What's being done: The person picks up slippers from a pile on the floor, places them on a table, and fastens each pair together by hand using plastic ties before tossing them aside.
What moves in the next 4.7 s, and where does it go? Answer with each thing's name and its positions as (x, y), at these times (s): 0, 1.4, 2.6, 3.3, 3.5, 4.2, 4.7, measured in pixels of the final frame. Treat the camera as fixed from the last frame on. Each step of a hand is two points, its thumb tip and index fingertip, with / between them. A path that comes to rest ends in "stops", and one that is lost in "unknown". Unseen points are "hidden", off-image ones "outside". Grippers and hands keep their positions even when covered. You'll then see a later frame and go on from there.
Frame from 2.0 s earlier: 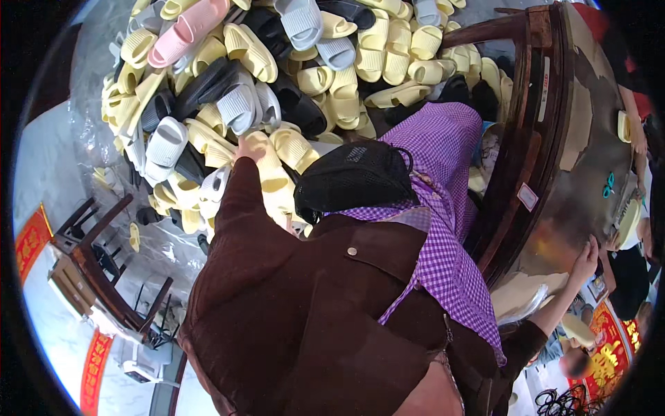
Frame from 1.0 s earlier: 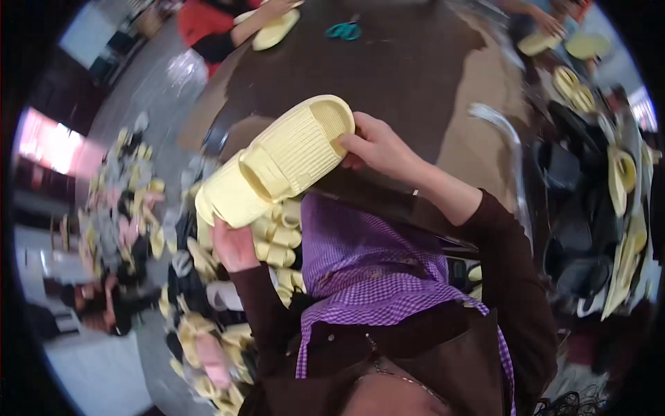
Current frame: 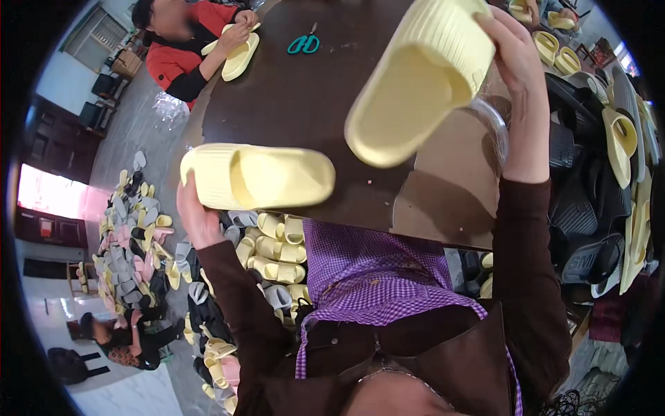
yellow slipper: (258, 177) (297, 163) stops
yellow slipper: (421, 78) (350, 131) stops
clear plastic tie: hidden hidden hidden (334, 163) (338, 173) (351, 180) (364, 191)
left hand: (189, 171)/(196, 162) (402, 186)/(405, 169) (370, 105)/(362, 98) (318, 177)/(314, 169) (323, 186)/(321, 179) (325, 197)/(321, 186) (336, 208)/(332, 200)
right hand: (479, 16)/(464, 1) (477, 124)/(482, 124) (485, 120)/(486, 120) (374, 165)/(356, 144) (362, 170)/(348, 159) (389, 182)/(377, 171) (403, 167)/(392, 158)

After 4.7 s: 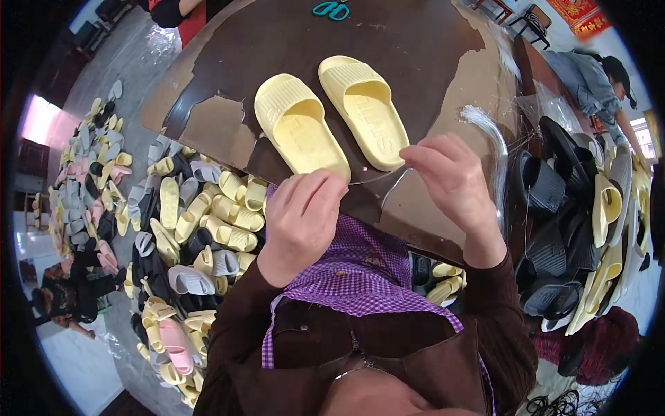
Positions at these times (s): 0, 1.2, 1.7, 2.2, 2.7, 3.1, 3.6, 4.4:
yellow slipper: (301, 129) (301, 129) (290, 118) (290, 119) (292, 127) (281, 136) (281, 145) (281, 145)
clear plastic tie: (374, 179) (350, 107) hidden hidden hidden (308, 40) (353, 39) (339, 60)
left hand: (338, 189)/(340, 180) (333, 122)/(331, 121) (323, 115)/(323, 112) (321, 119)/(326, 111) (339, 115)/(339, 113) (338, 113)/(332, 109) (316, 70)/(317, 69) (322, 68)/(322, 71)
right hand: (418, 166)/(412, 155) (378, 114)/(369, 107) (396, 63)/(385, 59) (356, 54)/(367, 61) (296, 63)/(295, 63) (327, 44)/(325, 41) (358, 55)/(355, 55) (345, 76)/(343, 73)

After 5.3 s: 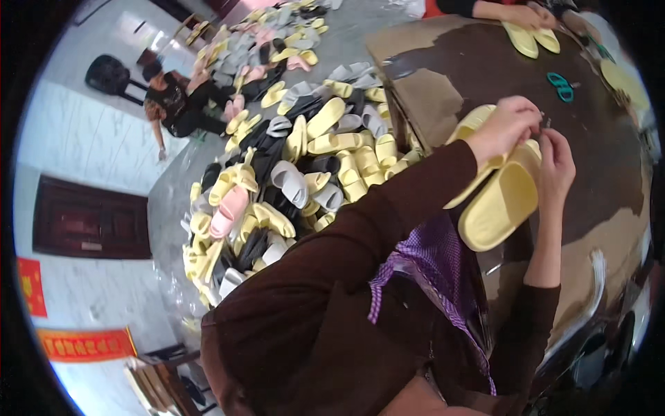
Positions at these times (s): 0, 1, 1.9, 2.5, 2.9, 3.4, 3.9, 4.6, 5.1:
yellow slipper: (470, 140) (470, 140) (470, 140) (470, 140) (470, 140) (470, 140) (470, 140) (470, 140) (476, 158)
yellow slipper: (503, 198) (503, 198) (503, 198) (503, 198) (503, 198) (503, 198) (503, 198) (503, 198) (524, 171)
clear plastic tie: (544, 125) (540, 131) (526, 128) (538, 128) (537, 128) (539, 132) (539, 134) (526, 131) hidden
left hand: (535, 118)/(536, 117) (541, 123)/(540, 123) (531, 119)/(533, 115) (533, 121)/(535, 118) (532, 125)/(536, 121) (535, 128)/(537, 125) (535, 130)/(537, 128) (460, 96)/(461, 81) (422, 190)/(431, 182)
right hand: (543, 137)/(543, 131) (541, 139)/(540, 132) (538, 133)/(538, 127) (540, 140)/(541, 137) (538, 140)/(539, 137) (541, 143)/(541, 140) (539, 145)/(540, 144) (562, 150)/(565, 142) (501, 161)/(502, 160)

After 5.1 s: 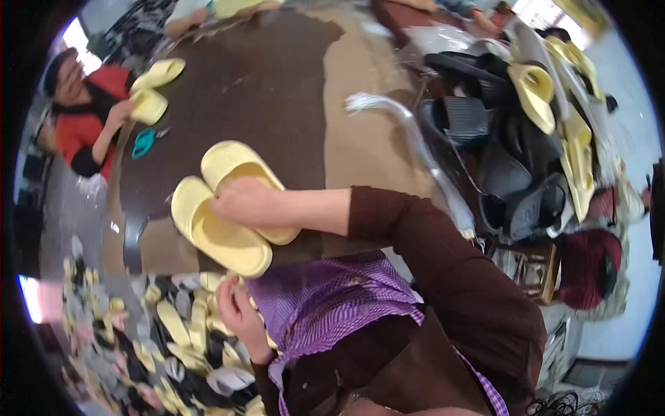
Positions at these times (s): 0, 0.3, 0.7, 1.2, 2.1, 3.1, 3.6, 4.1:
yellow slipper: (218, 231) (240, 164) (445, 25) hidden hidden hidden hidden hidden
yellow slipper: (245, 179) (280, 116) (457, 12) hidden hidden hidden hidden hidden
light gray slipper: hidden hidden hidden hidden (359, 397) outside (169, 233) (197, 204)
light gray slipper: hidden hidden hidden hidden (367, 377) outside (164, 199) (154, 208)
left hand: (237, 291)/(233, 279) (240, 291)/(234, 278) (244, 282)/(238, 270) (248, 322)/(248, 319) (362, 403)/(354, 391) outside (202, 260)/(189, 251) (237, 251)/(221, 232)
right hand: (229, 204)/(229, 201) (254, 136)/(253, 141) (465, 16)/(466, 17) (403, 12)/(398, 9) (229, 115)/(228, 113) (194, 201)/(187, 200) (208, 243)/(206, 228) (232, 197)/(228, 183)

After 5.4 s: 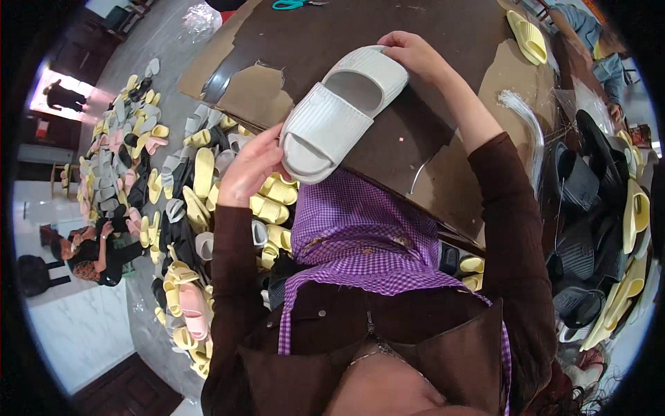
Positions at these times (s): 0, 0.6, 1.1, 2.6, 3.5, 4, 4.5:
light gray slipper: (324, 130) (297, 144) (382, 79) stops
light gray slipper: (366, 79) (361, 44) (322, 67) stops
clear plastic tie: hidden hidden hidden hidden (497, 81) (409, 18) (341, 67)
left hand: (281, 146)/(290, 126) (265, 197)/(273, 177) (354, 173)/(365, 162) (383, 70)/(376, 62) (485, 67)/(477, 61) outside (288, 55)/(285, 55)
right hand: (383, 52)/(378, 47) (412, 11)/(408, 8) (389, 39)/(385, 30) (520, 93)/(520, 88) (506, 106)/(502, 99) (523, 117)/(523, 112) (413, 54)/(407, 39)

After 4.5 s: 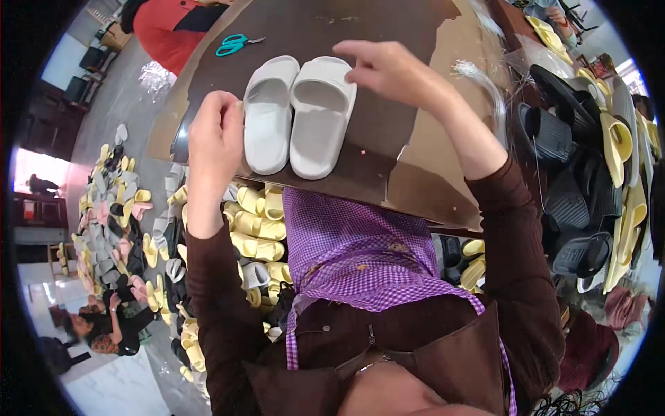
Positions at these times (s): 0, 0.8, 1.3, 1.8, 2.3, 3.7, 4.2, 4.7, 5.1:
light gray slipper: (268, 114) (268, 114) (268, 114) (268, 114) (268, 114) (268, 93) (269, 99) stops
clear plastic tie: (286, 103) (303, 139) (291, 147) (289, 181) (296, 196) (353, 61) (335, 59) (276, 49) (282, 38)
left hand: (236, 105)/(233, 105) (285, 136)/(282, 113) (298, 158)/(296, 151) (297, 196)/(294, 196) (305, 221)/(301, 221) (292, 98)/(284, 102) (296, 99)/(286, 102) (302, 99)/(288, 102) (300, 97)/(290, 92)
right hand: (349, 70)/(340, 56) (332, 129)/(335, 123) (320, 151)/(320, 144) (320, 192)/(320, 184) (323, 213)/(325, 207) (363, 54)/(363, 56) (344, 59)/(354, 66) (285, 56)/(285, 57) (285, 48)/(286, 50)

